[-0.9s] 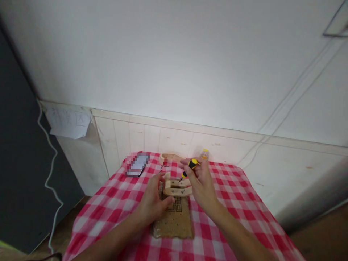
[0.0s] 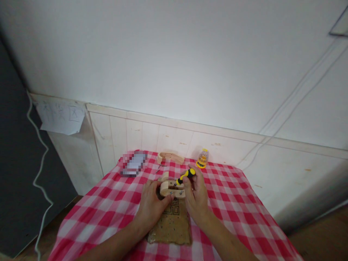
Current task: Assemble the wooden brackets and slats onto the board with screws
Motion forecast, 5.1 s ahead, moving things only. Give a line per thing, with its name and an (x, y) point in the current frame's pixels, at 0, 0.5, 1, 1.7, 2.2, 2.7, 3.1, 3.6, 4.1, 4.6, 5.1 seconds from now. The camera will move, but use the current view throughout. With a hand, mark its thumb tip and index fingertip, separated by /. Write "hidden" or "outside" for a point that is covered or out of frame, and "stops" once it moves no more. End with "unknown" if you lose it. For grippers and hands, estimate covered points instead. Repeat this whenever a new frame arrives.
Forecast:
yellow and black screwdriver: (187, 175) (183, 177) (182, 177) (181, 172) (179, 173) (180, 171) (180, 172) stops
left hand: (169, 193)/(164, 186) (169, 192)/(165, 188) (171, 191)/(166, 188) (166, 193)/(163, 186) (166, 193)/(163, 187) (166, 193)/(163, 188) (166, 193)/(163, 188) (166, 192)/(161, 186) (171, 202)/(176, 197) (171, 204)/(174, 192) (171, 204)/(174, 192)
right hand: (185, 177)/(187, 165) (181, 179)/(183, 166) (180, 179)/(181, 166) (178, 173)/(177, 164) (176, 174)/(175, 170) (175, 174)/(177, 170) (176, 174)/(178, 162) (179, 178)/(177, 163) (179, 179)/(178, 163) (175, 177)/(177, 162) (174, 177)/(176, 162)

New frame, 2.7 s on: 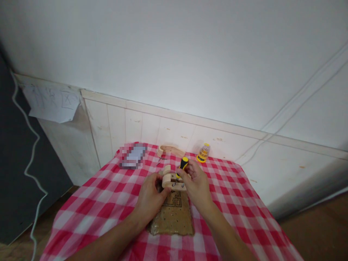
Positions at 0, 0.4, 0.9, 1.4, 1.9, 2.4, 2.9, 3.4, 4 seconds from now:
left hand: (168, 186)/(164, 181) (168, 186)/(164, 181) (167, 184)/(163, 178) (174, 194)/(177, 190) (172, 196)/(175, 185) stops
right hand: (178, 168)/(180, 163) (179, 168)/(182, 155) (182, 171)/(181, 156) (182, 172)/(181, 156) (178, 170)/(180, 155) (177, 171)/(180, 155) stops

